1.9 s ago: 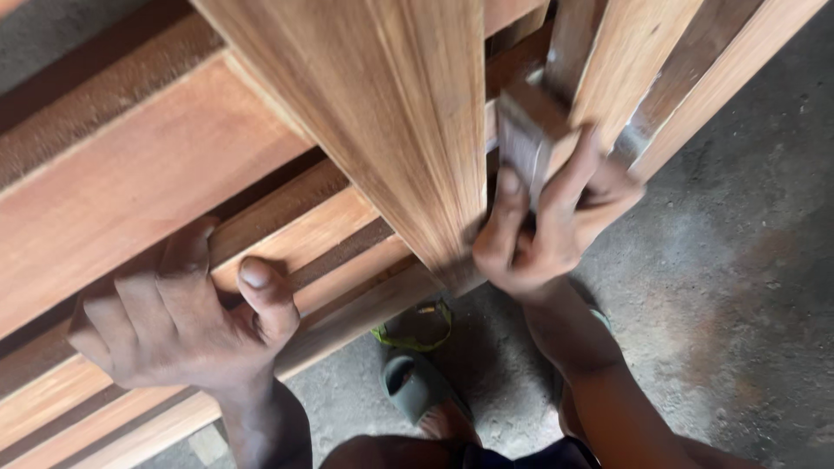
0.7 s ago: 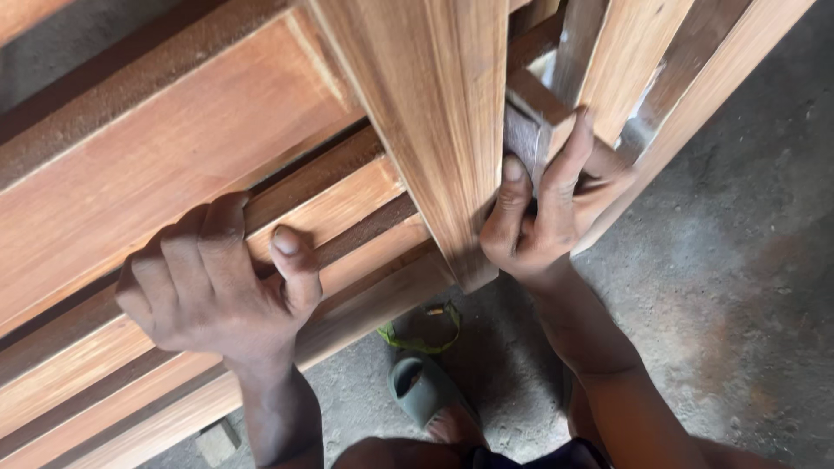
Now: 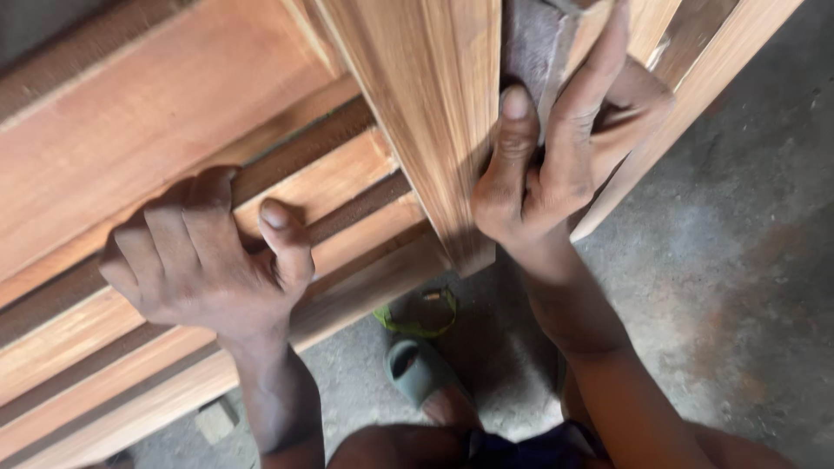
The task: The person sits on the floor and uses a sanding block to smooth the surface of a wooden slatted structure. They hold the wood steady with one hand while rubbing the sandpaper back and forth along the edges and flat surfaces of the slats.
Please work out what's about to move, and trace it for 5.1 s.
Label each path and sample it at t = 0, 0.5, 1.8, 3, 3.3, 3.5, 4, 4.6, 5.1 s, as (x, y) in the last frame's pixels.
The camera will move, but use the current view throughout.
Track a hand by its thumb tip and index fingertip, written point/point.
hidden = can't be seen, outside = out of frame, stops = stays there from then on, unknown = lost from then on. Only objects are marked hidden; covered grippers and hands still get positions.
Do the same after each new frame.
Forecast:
wooden sanding block wrapped in purple sandpaper: (541, 52) (694, 78) (559, 131) (569, 71) (564, 101) (553, 119) (572, 61) (585, 59) (595, 63)
left hand: (254, 209)/(221, 171) (248, 197)/(215, 161) (257, 199)/(220, 161) (249, 189)/(211, 148) (242, 187)/(213, 149) (250, 183)/(210, 144) (250, 201)/(219, 167) (258, 207)/(221, 166) (252, 215)/(212, 165)
right hand: (521, 92)/(626, 28) (628, 134)/(743, 82) (533, 151)/(601, 112) (552, 120)/(609, 80) (543, 136)/(597, 100) (539, 147)/(591, 111) (555, 100)/(630, 43) (564, 93)/(679, 31) (557, 110)/(686, 42)

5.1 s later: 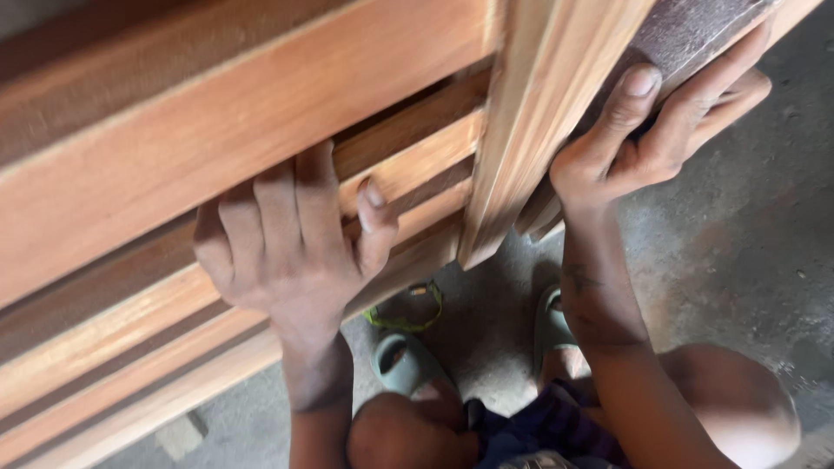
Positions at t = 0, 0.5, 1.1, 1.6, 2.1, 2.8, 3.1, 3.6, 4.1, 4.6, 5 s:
wooden sanding block wrapped in purple sandpaper: (688, 39) (726, 4) (695, 21) outside outside (679, 22) outside outside (652, 91) (651, 27) (679, 22)
left hand: (360, 190)/(309, 143) (371, 172)/(320, 133) (379, 180)/(319, 131) (377, 177)/(332, 166) (383, 172)/(330, 137) (385, 162)/(332, 122) (384, 164)/(340, 142) (388, 154)/(348, 134) (395, 156)/(361, 151) (400, 163)/(369, 154) (407, 157)/(374, 154)
right hand: (646, 82)/(774, 19) (668, 71)/(813, 6) (665, 73)/(788, 1) (687, 53)/outside (690, 43)/outside (667, 64)/outside (669, 55)/outside outside (637, 121)/(678, 80) (635, 86)/(692, 29) (670, 77)/(731, 12)

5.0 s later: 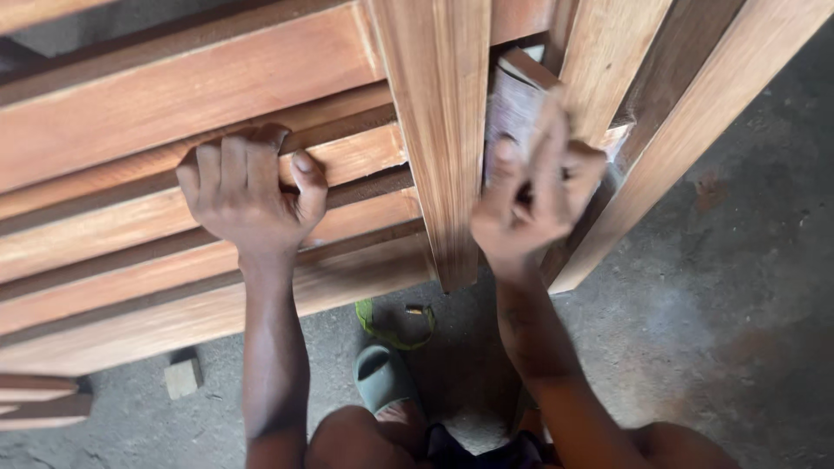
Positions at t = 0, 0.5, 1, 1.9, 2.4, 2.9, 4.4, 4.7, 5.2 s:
wooden sanding block wrapped in purple sandpaper: (520, 111) (575, 230) (528, 214) (509, 167) (514, 161) (515, 174) (500, 191) (504, 148) (528, 141)
left hand: (297, 151)/(285, 145) (313, 170)/(293, 147) (522, 245)/(509, 220) (318, 180)/(293, 169) (249, 158)/(245, 198) (244, 156)/(247, 177) (245, 163)/(255, 191) (236, 162)/(251, 181) (241, 164)/(243, 201)
right hand: (512, 150)/(561, 113) (595, 243)/(584, 203) (516, 248)/(509, 217) (496, 187)/(520, 161) (497, 185)/(524, 153) (496, 188)/(525, 162) (488, 210)/(505, 187) (492, 176)/(518, 151) (504, 158)/(544, 125)

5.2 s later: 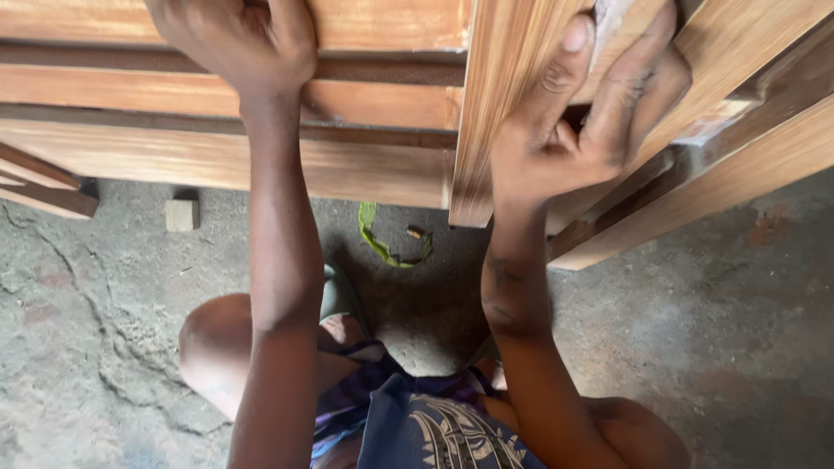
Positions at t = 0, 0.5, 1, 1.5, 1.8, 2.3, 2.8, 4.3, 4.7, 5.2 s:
wooden sanding block wrapped in purple sandpaper: (615, 39) (580, 69) (561, 97) (582, 81) (568, 108) (569, 77) (677, 95) (603, 76) (733, 122) (624, 71)
left hand: outside/(258, 26) outside/(266, 11) outside outside/(259, 3) outside outside/(274, 9) outside/(266, 11) outside outside outside
right hand: (575, 58)/(647, 17) (560, 75)/(624, 42) (539, 107)/(587, 82) (554, 89)/(611, 62) (551, 107)/(599, 80) (535, 98)/(585, 70) (634, 117)/(710, 101) (580, 77)/(641, 45) (665, 140)/(736, 125) (600, 65)/(661, 51)

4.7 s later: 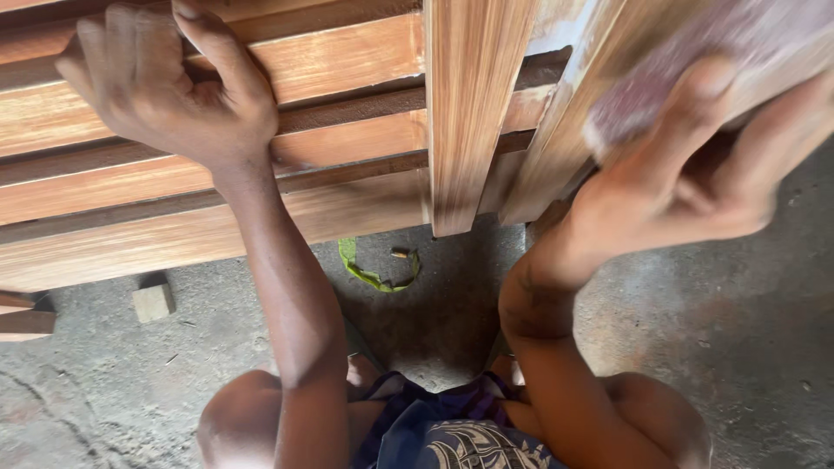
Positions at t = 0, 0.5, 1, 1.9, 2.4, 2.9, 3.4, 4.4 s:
wooden sanding block wrapped in purple sandpaper: (710, 59) (587, 35) (597, 38) (658, 167) (666, 213) (599, 177) (633, 162) outside
left hand: (185, 16)/outside (173, 11)/(197, 1) (166, 18)/(194, 15) (441, 122)/(441, 82) (556, 158)/(512, 88) (488, 149)/(449, 114) (513, 106)/(446, 73) (452, 187)/(411, 142)
right hand: (646, 94)/(714, 61) (560, 36)/(620, 6) (572, 44)/(627, 8) (679, 178)/(675, 154) (705, 215)/(689, 185) (609, 186)/(612, 158) (643, 170)/(643, 142) (536, 24)/outside

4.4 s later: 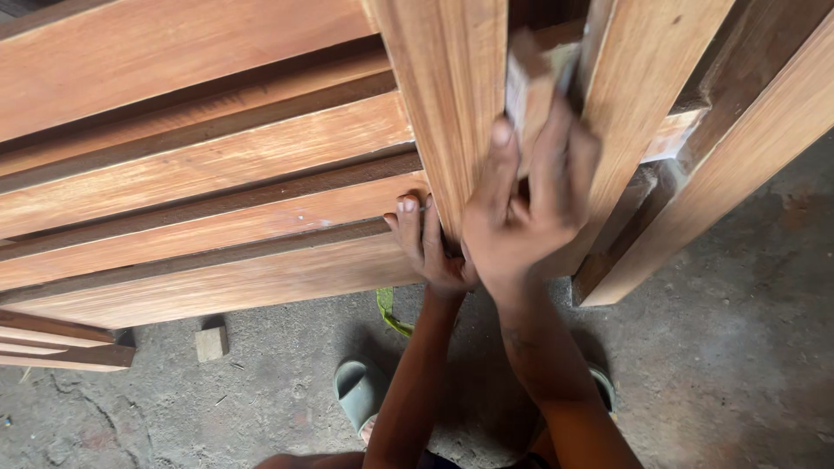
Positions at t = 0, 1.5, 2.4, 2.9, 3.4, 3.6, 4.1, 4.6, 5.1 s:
wooden sanding block wrapped in purple sandpaper: (529, 98) (517, 118) (460, 208) (474, 226) (456, 221) (458, 229) (426, 224) (416, 223) (475, 232)
left hand: (463, 243)/(426, 203) (466, 219)/(424, 209) (464, 225)/(425, 207) (450, 238)/(445, 214) (439, 217)/(438, 195) (432, 205)/(449, 212) (402, 214)/(429, 208) (385, 216)/(422, 214) (417, 186)/(449, 205)
right hand: (513, 135)/(549, 93) (500, 146)/(530, 108) (468, 238)/(501, 206) (480, 240)/(494, 200) (450, 237)/(468, 187) (462, 234)/(463, 189) (434, 233)/(431, 237) (439, 264)/(406, 254) (481, 257)/(444, 256)

